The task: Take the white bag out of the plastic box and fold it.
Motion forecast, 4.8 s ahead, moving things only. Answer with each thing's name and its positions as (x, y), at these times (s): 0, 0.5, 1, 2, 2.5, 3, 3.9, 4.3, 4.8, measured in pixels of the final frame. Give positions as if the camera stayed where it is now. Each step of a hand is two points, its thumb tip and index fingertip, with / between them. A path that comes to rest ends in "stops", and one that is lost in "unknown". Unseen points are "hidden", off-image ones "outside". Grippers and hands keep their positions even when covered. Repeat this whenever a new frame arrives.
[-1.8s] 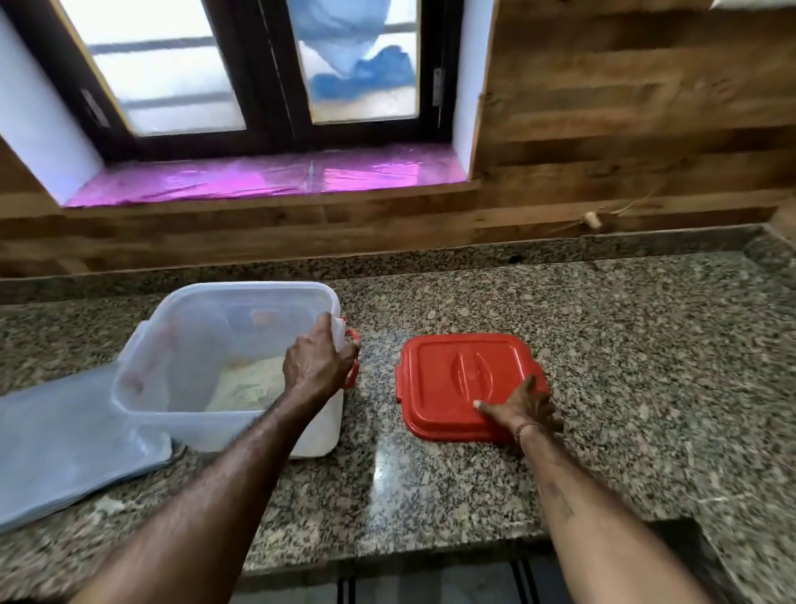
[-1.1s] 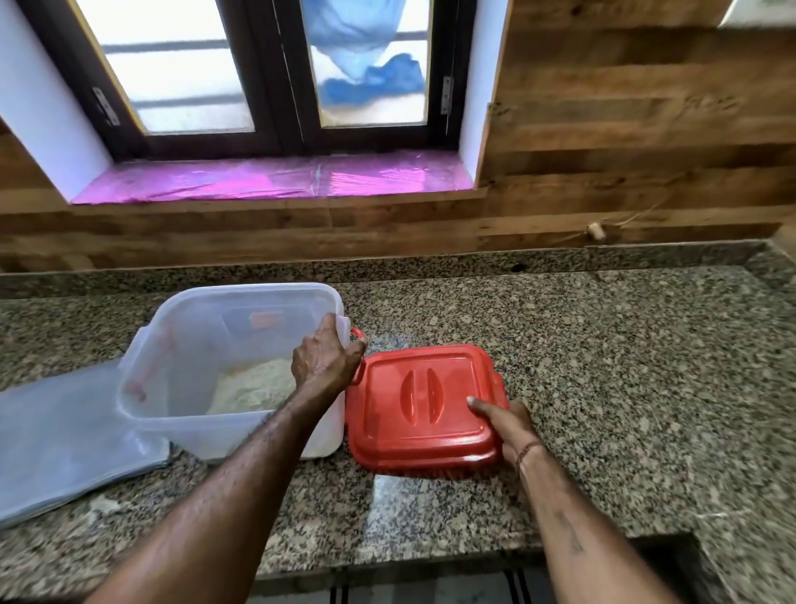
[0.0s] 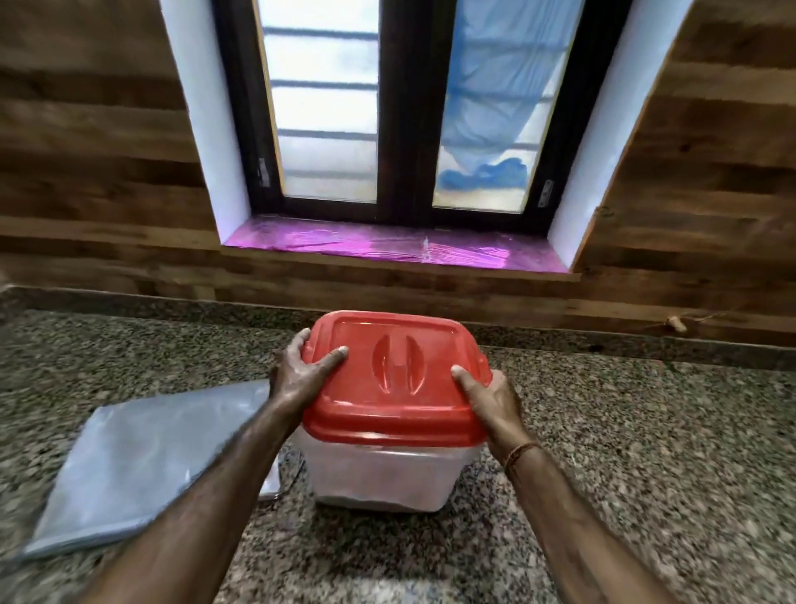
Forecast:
red plastic lid: (394, 376) (386, 395) (384, 394) (388, 388) (423, 299) (421, 302) (430, 298) stops
translucent plastic box with flour: (386, 467) (386, 467) (386, 467) (378, 471) (418, 364) (416, 367) (423, 357) stops
white plastic bag: (149, 463) (149, 463) (149, 463) (149, 463) (149, 463) (149, 463) (149, 463) (221, 492) (224, 482)
left hand: (350, 346)/(313, 331) (333, 365)/(304, 348) (335, 362)/(290, 370) (328, 368)/(311, 379) (384, 284)/(368, 302) (380, 287)/(367, 301) (213, 360)/(190, 350) (181, 404)/(174, 372) (169, 384)/(166, 385)
right hand: (450, 363)/(467, 373) (441, 379)/(465, 385) (435, 381)/(485, 387) (451, 377)/(460, 391) (471, 293)/(475, 303) (466, 292)/(471, 306) (258, 375)/(287, 352) (233, 452)/(278, 426) (235, 409)/(263, 429)

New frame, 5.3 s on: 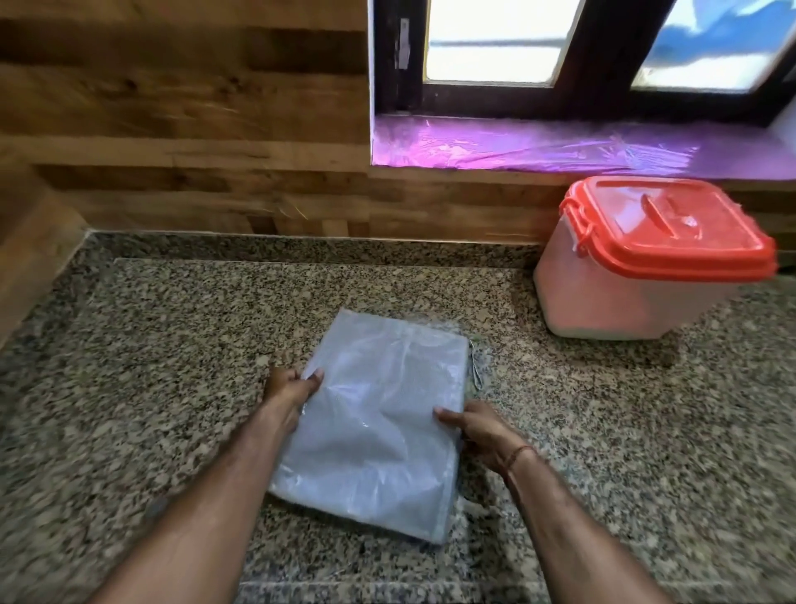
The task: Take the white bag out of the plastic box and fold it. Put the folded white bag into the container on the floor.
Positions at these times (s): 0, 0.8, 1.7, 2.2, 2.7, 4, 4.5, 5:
white plastic bag: (379, 421) (420, 376) (411, 420) (410, 402) (400, 408) outside outside outside
left hand: (325, 374)/(317, 383) (318, 351)/(310, 376) (361, 464)/(296, 429) (381, 401)/(374, 403) (361, 393)/(347, 412) outside outside outside
right hand: (434, 415)/(437, 412) (486, 312)/(477, 333) (443, 419)/(438, 409) (460, 374)/(452, 383) (452, 369)/(445, 394) outside outside outside

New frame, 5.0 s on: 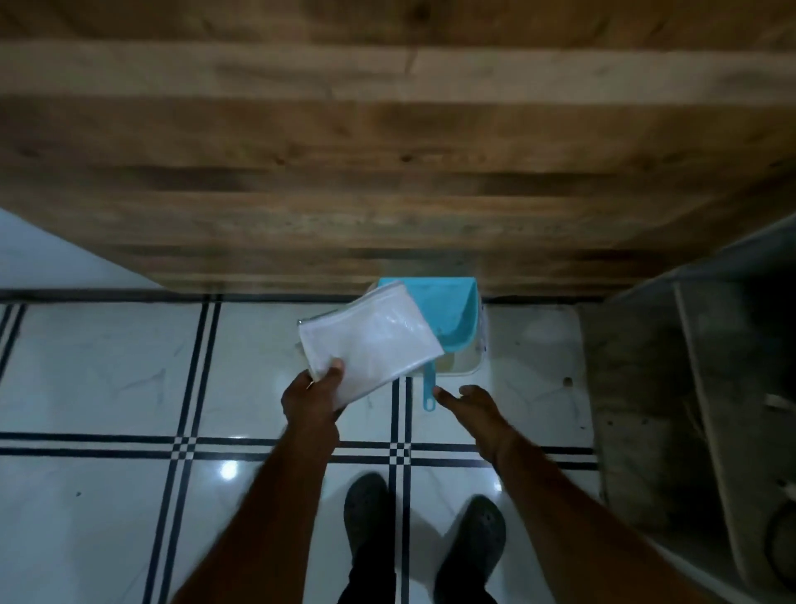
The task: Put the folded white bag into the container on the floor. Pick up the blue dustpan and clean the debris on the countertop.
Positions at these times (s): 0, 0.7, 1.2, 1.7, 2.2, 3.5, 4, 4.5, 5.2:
white plastic bag: (369, 341) (365, 331) (429, 323) (466, 370) outside hidden hidden hidden hidden
blue dustpan: (442, 311) (501, 346) (518, 373) (661, 420) hidden outside outside outside outside
left hand: (344, 359)/(337, 366) (349, 346)/(343, 356) (419, 337)/(404, 331) (568, 356)/(530, 324) unknown
right hand: (432, 388)/(458, 389) (486, 420)/(486, 424) (513, 442)/(511, 451) (663, 540)/(643, 552) unknown

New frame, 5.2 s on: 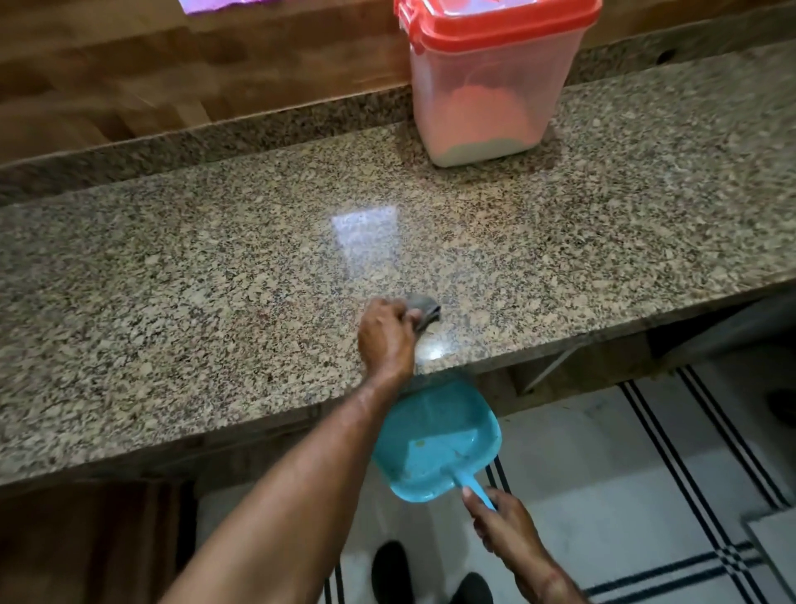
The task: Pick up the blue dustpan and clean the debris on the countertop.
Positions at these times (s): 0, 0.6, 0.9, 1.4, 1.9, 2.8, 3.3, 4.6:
blue dustpan: (438, 440) (445, 430) (461, 434) (507, 418) (522, 414) (517, 402) (535, 415) (518, 410)
gray checked cloth: (422, 311) (389, 342) (449, 324) (476, 329) (465, 319) (498, 318) (521, 334) (478, 319)
left hand: (414, 309)/(407, 309) (384, 334)/(372, 336) (443, 309)/(431, 317) (476, 316)/(461, 329) (466, 307)/(453, 309) (499, 298)/(497, 301) (522, 334)/(517, 324) (477, 320)/(464, 307)
right hand: (465, 490)/(480, 517) (475, 482)/(490, 509) (487, 488)/(495, 514) (534, 469)/(542, 495) (551, 469)/(560, 496) (545, 458)/(545, 479) (566, 466)/(578, 488) (551, 448)/(554, 467)

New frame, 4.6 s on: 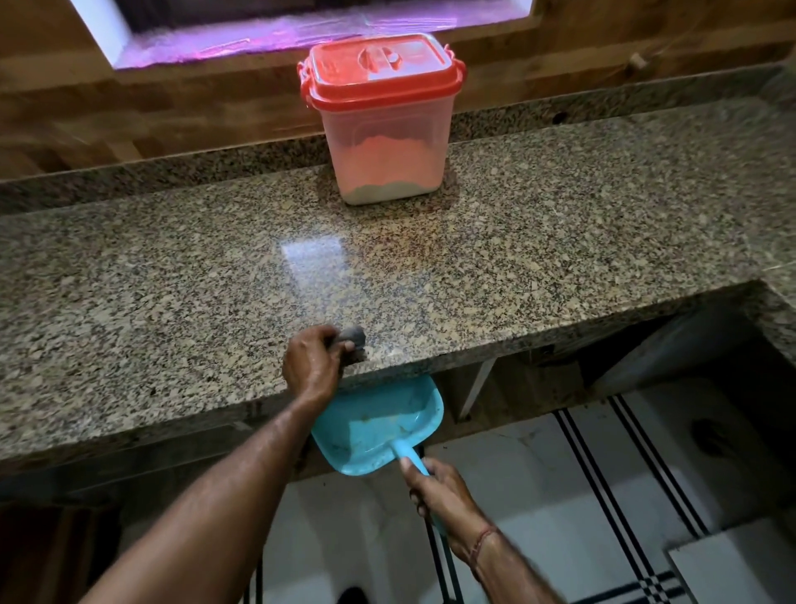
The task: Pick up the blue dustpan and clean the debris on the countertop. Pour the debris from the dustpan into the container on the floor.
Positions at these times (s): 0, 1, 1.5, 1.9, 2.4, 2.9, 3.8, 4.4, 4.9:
blue dustpan: (378, 423) (409, 424) (393, 424) (401, 423) (410, 423) (382, 447) outside outside outside
gray checked cloth: (351, 340) (397, 407) (368, 349) (419, 342) (410, 382) (346, 421) outside outside outside
left hand: (345, 340)/(336, 328) (389, 404)/(387, 404) (364, 345)/(353, 338) (418, 339)/(413, 329) (401, 369)/(397, 383) (341, 413)/(336, 418) outside outside outside
right hand: (402, 459)/(405, 478) (419, 463)/(420, 483) (420, 463)/(419, 478) (424, 461)/(424, 477) (417, 457)/(417, 477) (397, 490)/(401, 511) outside outside outside

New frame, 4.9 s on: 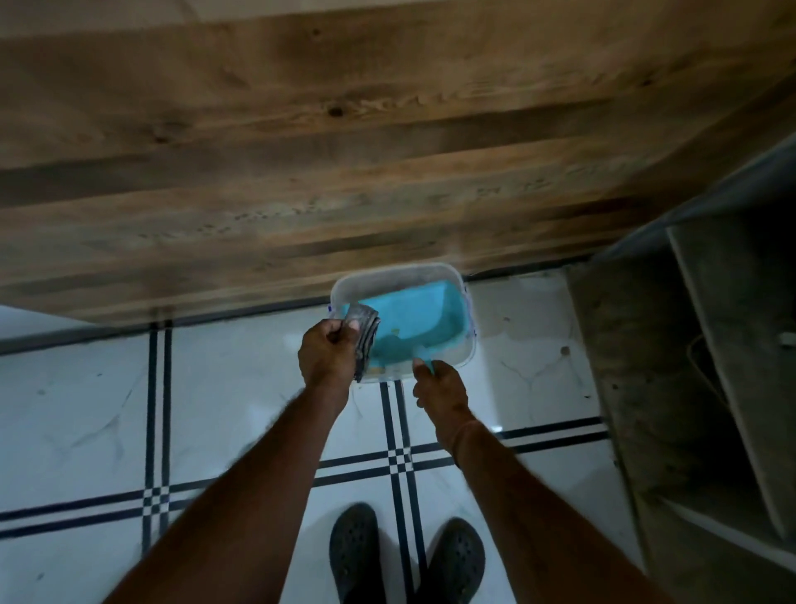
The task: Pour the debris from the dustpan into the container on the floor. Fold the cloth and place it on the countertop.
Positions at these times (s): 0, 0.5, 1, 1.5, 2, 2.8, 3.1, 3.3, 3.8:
blue dustpan: (413, 325) (409, 312) (411, 310) (399, 304) (418, 325) (418, 325) (418, 325) (418, 325) hidden
right hand: (412, 356)/(412, 375) (408, 363)/(414, 361) (414, 382)/(419, 368) (403, 372)/(420, 355) (405, 372)/(434, 353) unknown

